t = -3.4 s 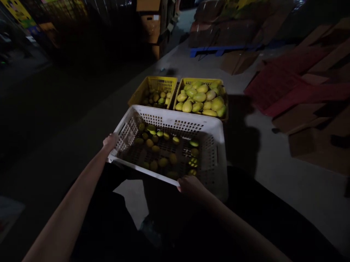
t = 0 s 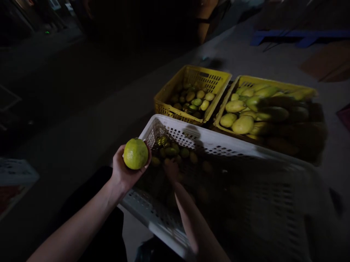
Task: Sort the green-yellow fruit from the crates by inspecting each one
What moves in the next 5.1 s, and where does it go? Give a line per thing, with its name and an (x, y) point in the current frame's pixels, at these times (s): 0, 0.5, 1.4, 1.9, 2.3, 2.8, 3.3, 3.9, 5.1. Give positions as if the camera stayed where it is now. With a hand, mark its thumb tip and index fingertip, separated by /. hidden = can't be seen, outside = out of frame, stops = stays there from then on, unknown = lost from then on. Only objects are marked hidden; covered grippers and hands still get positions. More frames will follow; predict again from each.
round green-yellow lemon: (136, 154) (163, 161) (196, 215) (193, 229) (193, 236) (264, 249) (263, 250) outside hidden
blemished yellow lemon: hidden (212, 192) (249, 256) (233, 235) (210, 222) (205, 220) (217, 237) (210, 206) (184, 189)
left hand: (130, 145)/(137, 139) (156, 153)/(166, 149) (186, 193)/(207, 187) (191, 206)/(199, 215) (194, 205)/(195, 213) (222, 258)/(205, 199) outside/(227, 215) (195, 202)/(209, 194) (181, 182)/(197, 181)
right hand: (165, 165)/(172, 160) (222, 208)/(226, 189) outside/(242, 227) (230, 244)/(226, 210) (184, 254)/(199, 217) (241, 254)/(283, 234) (240, 260)/(278, 234) outside/(286, 251) unknown

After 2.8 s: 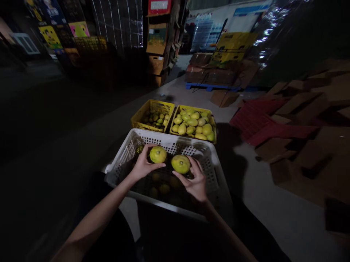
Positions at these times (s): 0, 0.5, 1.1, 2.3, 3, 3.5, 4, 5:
round green-yellow lemon: (181, 164) (180, 164) (181, 164) hidden (189, 172) (189, 172) (190, 181) (184, 170)
blemished yellow lemon: (158, 154) (162, 159) (162, 156) (154, 158) (146, 152) (149, 159) (157, 177) (154, 158)
left hand: (165, 165)/(157, 147) (167, 169)/(164, 150) (156, 154)/(162, 152) (152, 155)/(159, 152) (143, 147)/(149, 146) (148, 152)/(155, 152) (163, 166)/(168, 176) (150, 153)/(157, 151)
right hand: (175, 170)/(185, 156) (174, 171)/(183, 156) (189, 165)/(183, 158) unknown

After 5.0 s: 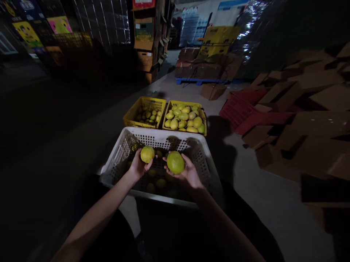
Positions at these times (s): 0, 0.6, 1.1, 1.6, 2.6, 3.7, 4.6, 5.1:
blemished yellow lemon: (147, 154) (147, 158) (147, 156) (148, 160) (146, 155) (156, 158) (150, 160) (149, 161)
left hand: (143, 149)/(150, 147) (145, 149)/(151, 149) (143, 154)/(150, 149) (145, 156)/(151, 153) (141, 149)/(148, 149) (164, 167)/(154, 151) (149, 150)/(158, 152) (147, 154)/(151, 148)
right hand: (180, 155)/(170, 153) (179, 155)/(170, 155) (178, 158)/(171, 158) (179, 154)/(172, 155) (182, 157)/(174, 157) (170, 165)/(180, 152) (182, 154)/(172, 154) (176, 155)/(170, 154)

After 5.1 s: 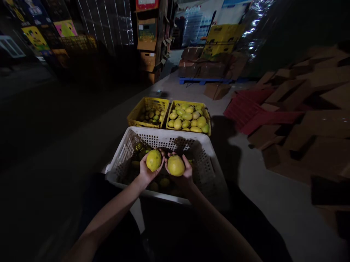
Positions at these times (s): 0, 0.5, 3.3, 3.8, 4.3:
round green-yellow lemon: (176, 165) (165, 178) hidden hidden hidden
blemished yellow lemon: (154, 160) (135, 151) hidden hidden hidden
left hand: (151, 153)/(155, 147) (130, 147)/(133, 143) (144, 175)/(144, 173) (140, 171)/(139, 169) (148, 189)/(147, 186)
right hand: (181, 154)/(175, 154) (162, 156)/(158, 158) unknown

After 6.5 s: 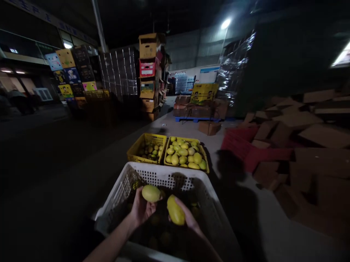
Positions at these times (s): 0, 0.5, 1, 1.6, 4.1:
large oblong yellow lemon: (176, 210) (174, 208) (179, 208) (184, 205) (185, 207)
pale green oval lemon: (151, 194) (160, 208) (155, 204) (145, 192) (144, 193)
left hand: (146, 187)/(156, 193) (164, 211)/(163, 201) (155, 193)/(159, 198) (146, 185)/(153, 187) (141, 186)/(149, 187)
right hand: (170, 196)/(170, 204) (169, 202)/(171, 201) (182, 192)/(177, 201) (184, 192)/(178, 192) (183, 197)/(180, 198)

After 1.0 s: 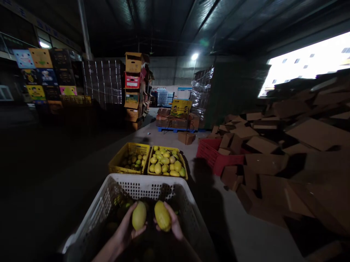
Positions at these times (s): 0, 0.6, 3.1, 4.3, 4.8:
pale green oval lemon: (139, 216) (129, 204) (127, 206) (121, 202) (122, 204)
left hand: (139, 205)/(143, 209) (129, 197)/(137, 198) (124, 198)/(133, 198) (118, 194)/(125, 191) (119, 194)/(126, 193)
right hand: (165, 200)/(160, 210) (167, 199)/(161, 200) (166, 205)/(163, 206) unknown

